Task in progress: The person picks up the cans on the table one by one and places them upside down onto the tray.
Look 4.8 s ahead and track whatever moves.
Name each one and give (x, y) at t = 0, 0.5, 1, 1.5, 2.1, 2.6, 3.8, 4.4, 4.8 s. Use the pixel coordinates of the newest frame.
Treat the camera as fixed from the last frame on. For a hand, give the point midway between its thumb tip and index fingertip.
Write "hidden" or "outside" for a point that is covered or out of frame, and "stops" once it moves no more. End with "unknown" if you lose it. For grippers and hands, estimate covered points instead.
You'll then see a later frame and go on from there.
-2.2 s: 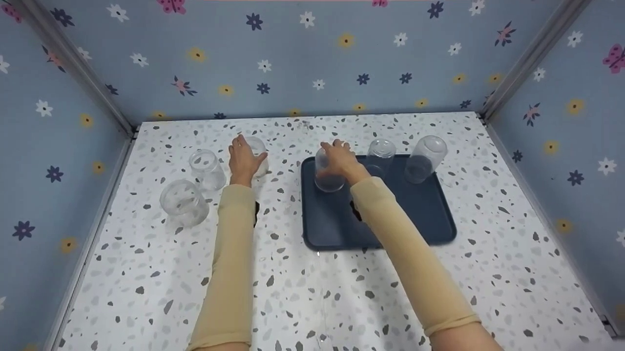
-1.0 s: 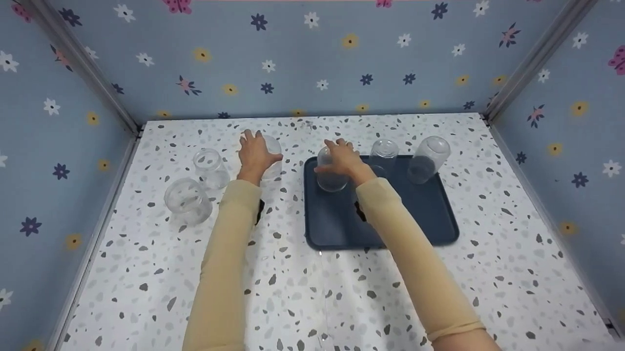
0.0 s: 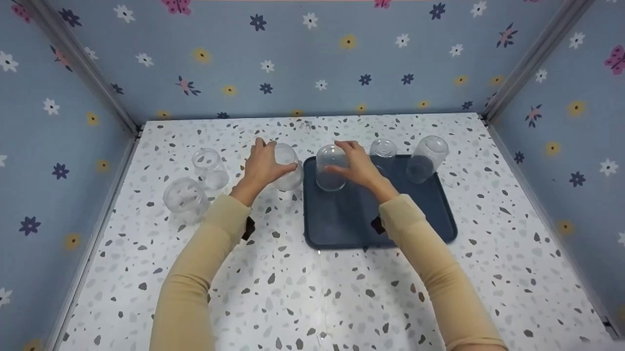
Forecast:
wide clear plastic jar: (284, 167) (303, 173) (313, 179) (321, 184) (328, 189) (329, 194) (344, 199) (361, 204) (375, 205)
left hand: (279, 149) (292, 155) (297, 161) (299, 166) (302, 174) (302, 180) (284, 181) (259, 180) (236, 177)
right hand: (324, 150) (327, 159) (330, 172) (334, 177) (337, 180) (338, 183) (349, 189) (357, 193) (368, 193)

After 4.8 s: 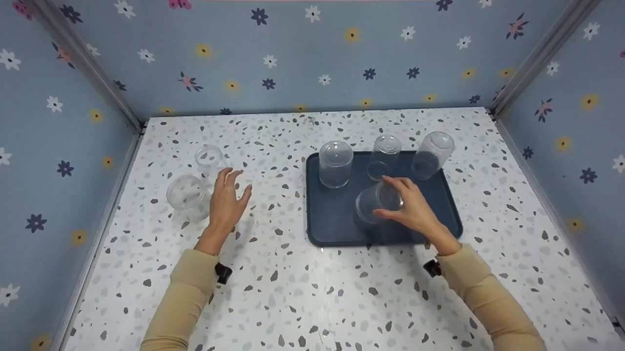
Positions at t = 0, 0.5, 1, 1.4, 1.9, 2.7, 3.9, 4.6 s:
wide clear plastic jar: (379, 203) (394, 205) (410, 206) (422, 207) (432, 207) (439, 206) stops
wide clear plastic jar: (189, 198) (189, 198) (189, 198) (189, 198) (189, 198) (189, 198) (191, 199) (208, 200)
left hand: (239, 174) (212, 173) (198, 170) (192, 170) (188, 170) (188, 173) (187, 180) (201, 179)
right hand: (371, 190) (383, 192) (398, 194) (410, 193) (421, 193) (428, 192) stops

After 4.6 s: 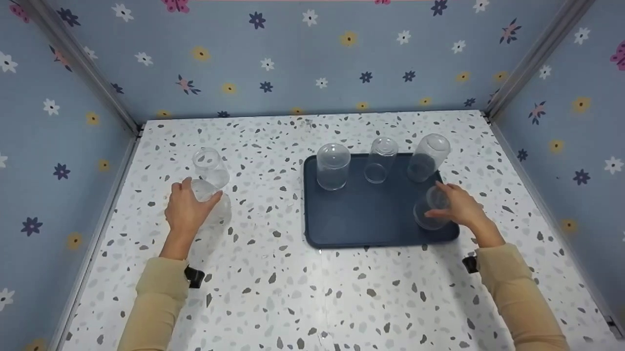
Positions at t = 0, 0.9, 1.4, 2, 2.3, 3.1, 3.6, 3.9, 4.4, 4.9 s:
wide clear plastic jar: (206, 202) (233, 199) (255, 195) (279, 187) (292, 190) (320, 205) (334, 211) (338, 212) stops
left hand: (199, 181) (223, 184) (242, 180) (260, 173) (269, 177) (296, 191) (311, 194) (315, 195) (317, 193) (307, 192)
right hand: (425, 193) (411, 187) (402, 183) (385, 180) (377, 183) (356, 191) (348, 193) stops

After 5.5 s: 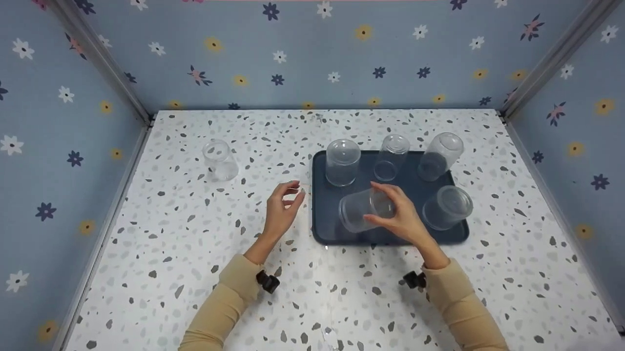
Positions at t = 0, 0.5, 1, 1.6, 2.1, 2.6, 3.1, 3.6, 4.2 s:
wide clear plastic jar: (365, 210) (378, 210) (389, 209) (393, 208) stops
left hand: (296, 183) (273, 172) (257, 163) (241, 152) (228, 146) (216, 143) (211, 140) (212, 141) (215, 145)
right hand: (362, 196) (368, 199) (372, 198) stops

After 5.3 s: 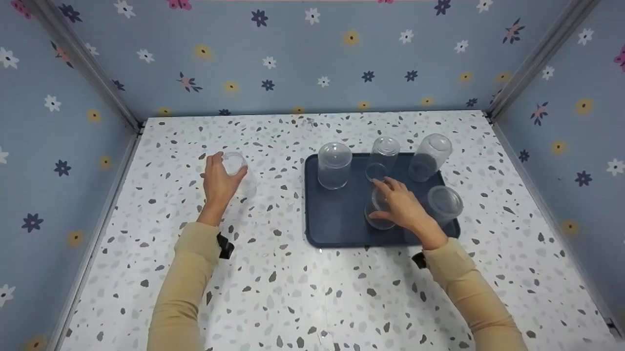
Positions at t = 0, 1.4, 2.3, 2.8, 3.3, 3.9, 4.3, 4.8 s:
slim clear plastic jar: (235, 172) (283, 182) (316, 185) (326, 186) (330, 187) (329, 186) (331, 189) (334, 197)
left hand: (227, 155) (269, 167) (293, 171) (298, 171) (299, 174) (295, 174) (287, 176) (284, 176)
right hand: (364, 193) (347, 182) (341, 182) (343, 178) (345, 177) (345, 177) (340, 179) (329, 186)

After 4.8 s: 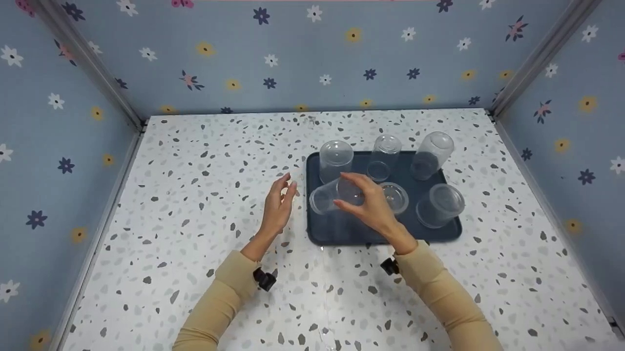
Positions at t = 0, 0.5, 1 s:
left hand: (285, 174) (276, 170) (271, 166)

